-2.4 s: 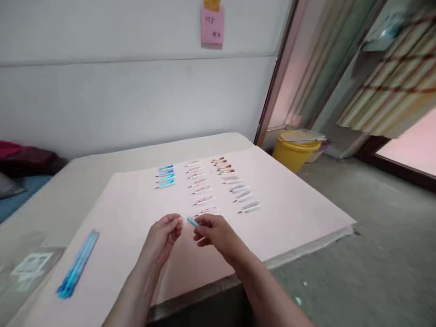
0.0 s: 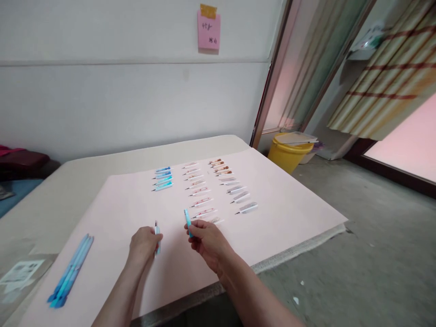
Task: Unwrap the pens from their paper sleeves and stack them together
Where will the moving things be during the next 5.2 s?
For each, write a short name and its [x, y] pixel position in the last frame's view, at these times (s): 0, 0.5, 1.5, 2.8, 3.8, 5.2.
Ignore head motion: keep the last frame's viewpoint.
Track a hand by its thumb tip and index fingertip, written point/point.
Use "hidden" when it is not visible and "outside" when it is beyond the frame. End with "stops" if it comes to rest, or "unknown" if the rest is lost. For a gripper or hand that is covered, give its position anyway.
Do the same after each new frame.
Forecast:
turquoise pen barrel: [188, 221] [185, 222] [183, 226] [183, 229] [183, 230] [186, 228]
pen refill with pale blue grip: [158, 238] [157, 234] [175, 230] [178, 233] [183, 236] [183, 234]
left hand: [161, 236]/[157, 242] [163, 227]/[157, 235] [182, 224]/[182, 225] [183, 227]/[181, 228] [183, 230]/[180, 229] [177, 226]/[177, 226]
right hand: [187, 227]/[187, 228] [186, 229]/[185, 230] [188, 233]/[181, 235] [188, 236]/[183, 242] [187, 239]/[179, 241] [190, 229]/[191, 225]

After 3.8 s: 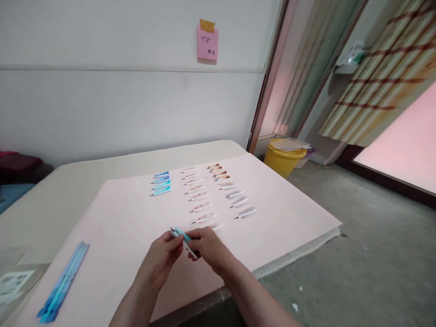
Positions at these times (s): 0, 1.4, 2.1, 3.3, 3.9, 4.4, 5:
turquoise pen barrel: [184, 236] [187, 234] [187, 228] [159, 207] [165, 196] stops
pen refill with pale blue grip: [184, 243] [184, 239] [184, 236] [159, 210] [165, 199] [165, 200] [168, 197]
left hand: [184, 236]/[181, 235] [178, 232]/[178, 232] [178, 233]/[177, 228] [152, 211]/[150, 208] [161, 197]/[159, 196] [161, 199]/[159, 198] [165, 199]/[165, 200]
right hand: [188, 245]/[180, 248] [191, 235]/[192, 231] [195, 232]/[193, 222] [181, 274]/[178, 264] [180, 272]/[179, 265] stops

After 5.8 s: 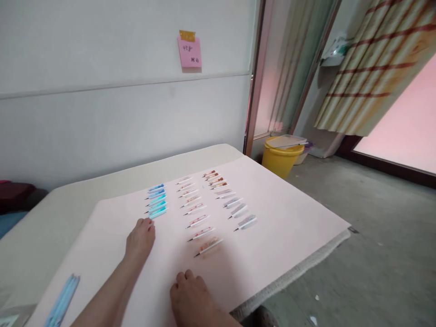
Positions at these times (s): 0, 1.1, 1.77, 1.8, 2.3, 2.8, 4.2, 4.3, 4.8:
blue gradient pen: [68, 301] [67, 303] [146, 277] [146, 276] [147, 277] [155, 296] [159, 283] stops
left hand: [152, 225]/[152, 227] [79, 305]/[77, 310] [149, 263]/[154, 255] [148, 263]/[153, 255] [148, 263]/[151, 258] [153, 265]/[163, 259] [152, 266]/[159, 260] [152, 266]/[159, 257] [152, 265]/[157, 264]
right hand: [176, 302]/[175, 294] [180, 298]/[176, 299] [166, 274]/[164, 287] [166, 274]/[164, 287] [166, 279]/[167, 294] [162, 279]/[156, 299] [168, 280]/[172, 288] stops

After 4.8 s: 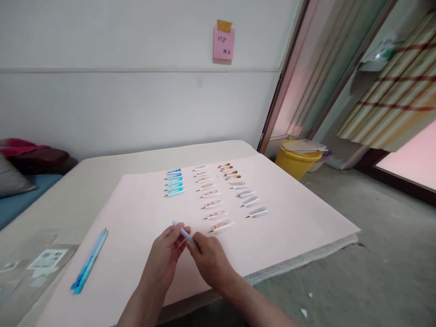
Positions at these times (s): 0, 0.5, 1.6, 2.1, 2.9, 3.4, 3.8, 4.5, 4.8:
blue gradient pen: [190, 239] [186, 239] [193, 229] [192, 229] [191, 239] [195, 233] [199, 229] [189, 238] [187, 241]
left hand: [180, 227]/[183, 228] [171, 224]/[170, 229] [158, 227]/[157, 228] [156, 226]/[155, 226] [166, 227]/[166, 229] [160, 227]/[159, 230] [168, 227]/[170, 228] [184, 234]/[184, 230] [185, 236]/[183, 233]
right hand: [191, 243]/[194, 251] [193, 245]/[196, 252] [207, 232]/[209, 239] [206, 231]/[208, 240] [200, 240]/[204, 248] [207, 234]/[211, 242] [204, 230]/[207, 241] [200, 241]/[202, 251] [202, 237]/[200, 244]

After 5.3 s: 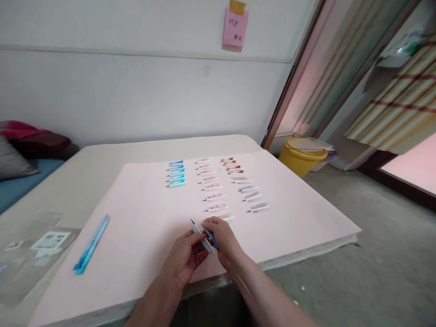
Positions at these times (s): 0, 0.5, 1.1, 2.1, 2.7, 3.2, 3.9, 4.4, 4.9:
blue gradient pen: [207, 237] [205, 238] [204, 236] [187, 224] [188, 224] [190, 231] [178, 202] [181, 187] [181, 186]
left hand: [205, 234]/[205, 230] [207, 234]/[207, 232] [205, 232]/[203, 228] [187, 220]/[185, 221] [189, 222]/[187, 222] [184, 225]/[184, 223] [172, 201]/[169, 203] [176, 186]/[173, 187] [173, 187]/[170, 187]
right hand: [205, 225]/[206, 226] [201, 227]/[204, 227] [203, 228]/[202, 227] [195, 229]/[193, 221] [194, 231]/[191, 226] [198, 234]/[195, 229] [202, 253]/[198, 242] [202, 247]/[198, 241] [203, 249]/[198, 241]

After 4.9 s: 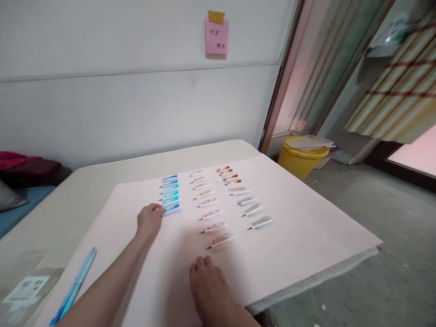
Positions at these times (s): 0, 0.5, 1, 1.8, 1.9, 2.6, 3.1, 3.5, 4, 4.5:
turquoise gradient pen: [77, 286] [77, 286] [77, 286] [77, 286] [85, 267] [164, 259] [177, 259] [180, 270] [180, 261] [180, 263]
left hand: [165, 208]/[162, 208] [169, 214]/[170, 212] [168, 211]/[170, 208] [118, 260]/[116, 267] [82, 278]/[83, 281] [158, 257]/[155, 261] [165, 251]/[170, 248] [165, 258]/[170, 255] [163, 254]/[169, 249] [168, 259]/[171, 250]
right hand: [199, 285]/[194, 273] [198, 282]/[194, 272] [197, 283]/[194, 272] [199, 280]/[194, 275] [200, 282]/[194, 277] [176, 271]/[172, 281] [177, 273]/[177, 287] [176, 268]/[172, 288] [179, 271]/[179, 289] [177, 272]/[182, 290]

